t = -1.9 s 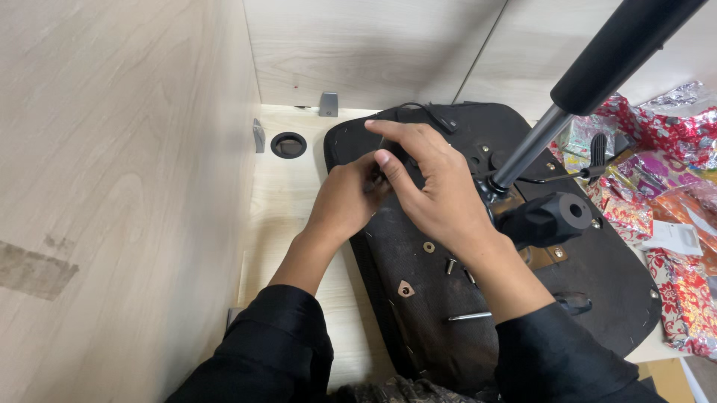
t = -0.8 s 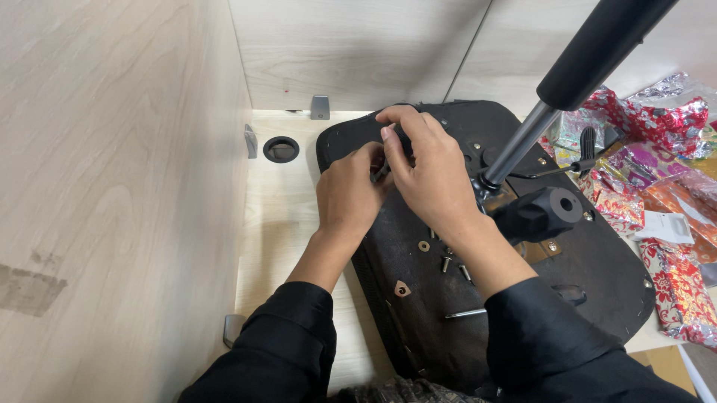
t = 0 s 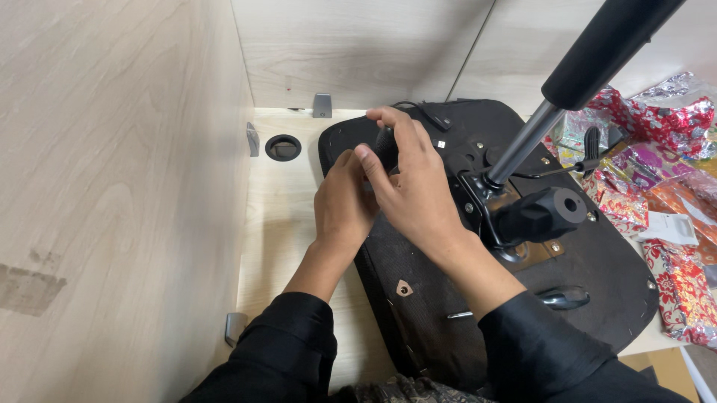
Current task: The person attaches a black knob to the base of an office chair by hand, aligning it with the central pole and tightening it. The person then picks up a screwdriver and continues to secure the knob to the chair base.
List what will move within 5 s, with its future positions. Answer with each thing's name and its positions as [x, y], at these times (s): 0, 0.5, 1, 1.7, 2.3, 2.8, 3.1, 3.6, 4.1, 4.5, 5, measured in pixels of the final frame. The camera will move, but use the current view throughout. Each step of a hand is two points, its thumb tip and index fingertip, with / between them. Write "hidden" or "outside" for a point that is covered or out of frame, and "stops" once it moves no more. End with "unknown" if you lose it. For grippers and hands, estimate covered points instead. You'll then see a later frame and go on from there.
black-handled screwdriver: [382, 152] [399, 155] [387, 151] [387, 156] [406, 150] [382, 142] [390, 147] [381, 163] [387, 153] [399, 166] [411, 162]
left hand: [377, 183]/[371, 164] [407, 183]/[388, 169] [403, 174]/[387, 170] [381, 194]/[372, 187] [398, 177]/[392, 165] [393, 176]/[372, 163] [377, 185]/[380, 171] [390, 193]/[380, 181] [385, 181]/[381, 170] [385, 194]/[383, 172] [412, 190]/[405, 168]
right hand: [360, 148]/[371, 111] [404, 150]/[383, 140] [368, 139]/[364, 135] [363, 149]/[373, 131] [386, 127]/[381, 125] [368, 143]/[371, 111] [375, 147]/[381, 119] [350, 165]/[352, 159] [376, 156]/[375, 132] [382, 154]/[382, 153] [406, 155]/[413, 158]

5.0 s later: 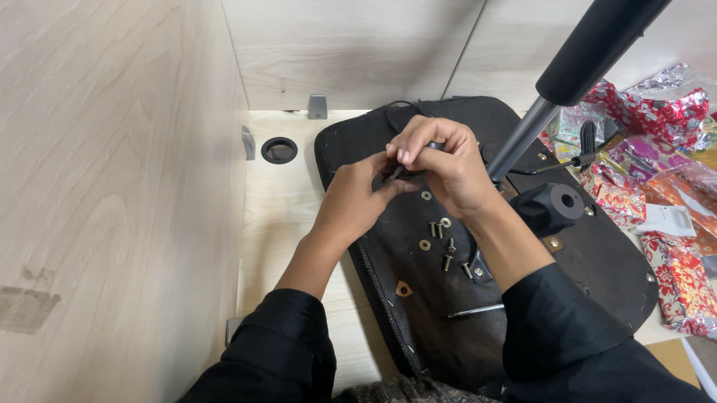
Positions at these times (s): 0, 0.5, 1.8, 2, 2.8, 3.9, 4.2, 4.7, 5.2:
black-handled screwdriver: [410, 160] [403, 144] [412, 169] [407, 157] [394, 185] [374, 167] [368, 164] [377, 143] [374, 149]
left hand: [411, 188]/[404, 166] [401, 169]/[392, 152] [421, 189]/[407, 162] [399, 185]/[391, 170] [405, 200]/[392, 195] [383, 189]/[372, 175] [382, 190]/[373, 166] [385, 154]/[384, 108] [399, 133]/[372, 129]
right hand: [405, 153]/[412, 156] [393, 136]/[403, 128] [422, 99]/[433, 160] [433, 100]/[409, 139] [369, 138]/[394, 181] [375, 120]/[364, 138] [359, 133]/[343, 111] [397, 132]/[400, 92] [369, 176]/[387, 152]

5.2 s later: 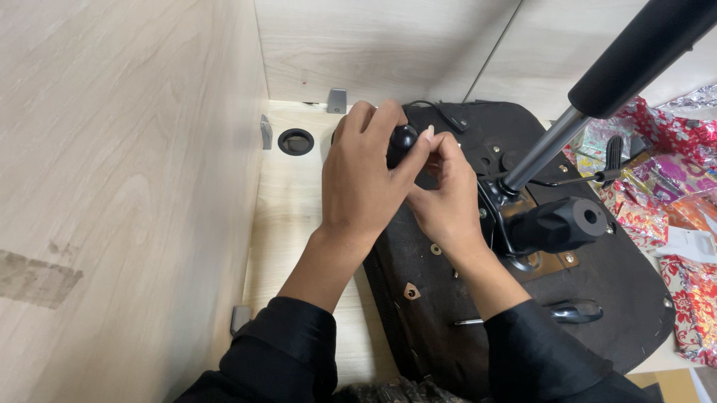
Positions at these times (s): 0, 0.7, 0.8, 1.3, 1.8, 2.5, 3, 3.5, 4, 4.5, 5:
black-handled screwdriver: [400, 148] [407, 163] [410, 164] [408, 151] [419, 156] [422, 156] [414, 147] [420, 158] [406, 154] [419, 161] [408, 164]
left hand: [428, 133]/[401, 126] [434, 158]/[421, 141] [439, 156]/[421, 142] [420, 155]/[422, 103] [449, 157]/[422, 138] [448, 157]/[421, 135] [437, 144]/[432, 116] [445, 164]/[429, 140] [448, 162]/[410, 146] [454, 170]/[439, 134] [447, 164]/[407, 156]
right hand: [392, 174]/[412, 152] [397, 200]/[401, 154] [393, 187]/[401, 163] [412, 165]/[397, 144] [405, 178]/[426, 158] [407, 176]/[419, 146] [420, 166]/[412, 151] [409, 181]/[417, 155] [410, 179]/[417, 147] [412, 181]/[407, 167] [402, 193]/[403, 165]

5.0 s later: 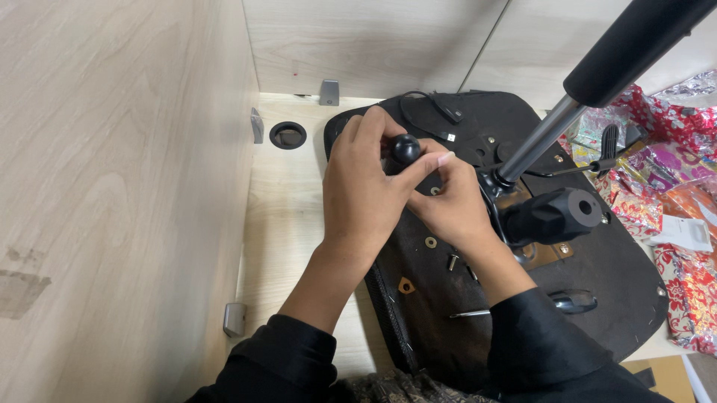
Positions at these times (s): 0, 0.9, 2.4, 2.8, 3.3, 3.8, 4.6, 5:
black-handled screwdriver: [400, 156] [409, 152] [413, 153] [416, 170] [403, 154] [410, 169] [421, 187] [402, 161]
left hand: [440, 155]/[399, 147] [450, 151]/[414, 134] [437, 167]/[425, 128] [448, 183]/[439, 144] [433, 165]/[411, 134] [441, 188]/[434, 139] [442, 220]/[450, 175] [439, 168]/[407, 154]
right hand: [394, 185]/[396, 157] [395, 185]/[398, 147] [410, 196]/[401, 179] [416, 197]/[403, 182] [399, 189]/[397, 154] [416, 195]/[399, 177] [423, 214]/[412, 189] [389, 196]/[398, 176]

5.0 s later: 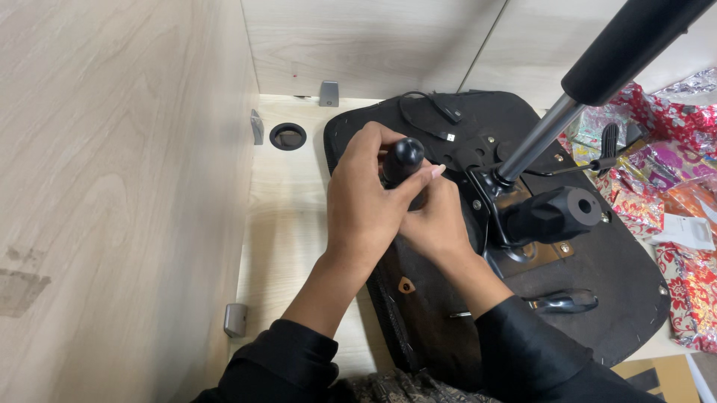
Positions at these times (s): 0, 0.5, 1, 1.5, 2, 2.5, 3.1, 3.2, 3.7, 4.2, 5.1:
black-handled screwdriver: [401, 161] [437, 192] [405, 155] [418, 191] [422, 175] [407, 160] [439, 187] [441, 193] [421, 168] [419, 171] [423, 179]
left hand: [438, 168]/[405, 155] [450, 218]/[458, 174] [434, 162]/[397, 146] [456, 222]/[454, 179] [447, 201]/[440, 158] [434, 167]/[406, 140] [449, 215]/[457, 159] [456, 214]/[471, 164] [450, 178]/[429, 145] [450, 192]/[429, 158] [454, 203]/[451, 156]
right hand: [388, 197]/[397, 177] [427, 221]/[408, 195] [403, 188]/[398, 159] [425, 206]/[412, 189] [406, 200]/[399, 178] [399, 196]/[392, 178] [424, 214]/[417, 191] [427, 214]/[419, 188] [407, 193]/[410, 170] [422, 204]/[411, 181] [424, 207]/[414, 171]

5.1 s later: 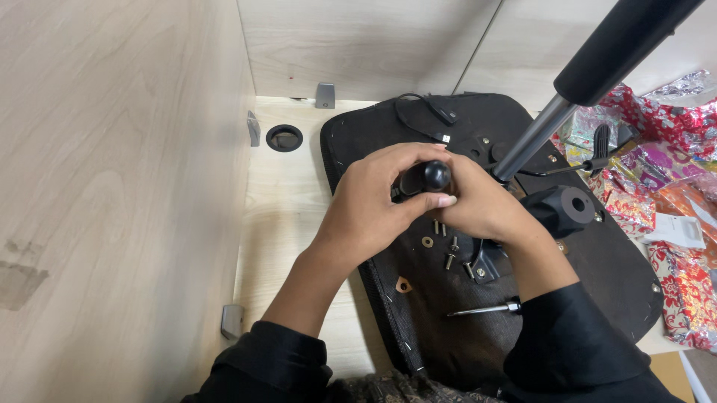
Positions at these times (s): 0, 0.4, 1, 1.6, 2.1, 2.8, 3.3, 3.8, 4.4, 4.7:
black-handled screwdriver: [421, 179] [416, 170] [415, 161] [399, 151] [410, 147] [405, 157] [396, 158] [391, 154] [398, 157] [396, 170]
left hand: [451, 201]/[447, 156] [456, 195]/[429, 161] [462, 176]/[421, 142] [429, 172]/[404, 137] [425, 173]/[418, 131] [432, 178]/[418, 129] [423, 171]/[414, 112] [423, 162]/[384, 149] [428, 166]/[400, 151] [437, 170]/[404, 148]
right hand: [423, 207]/[412, 172] [413, 199]/[418, 178] [402, 197]/[403, 164] [391, 194]/[387, 159] [407, 187]/[405, 174] [398, 196]/[389, 165] [395, 188]/[385, 172] [394, 184]/[394, 155] [386, 198]/[391, 152] [393, 192]/[401, 160]

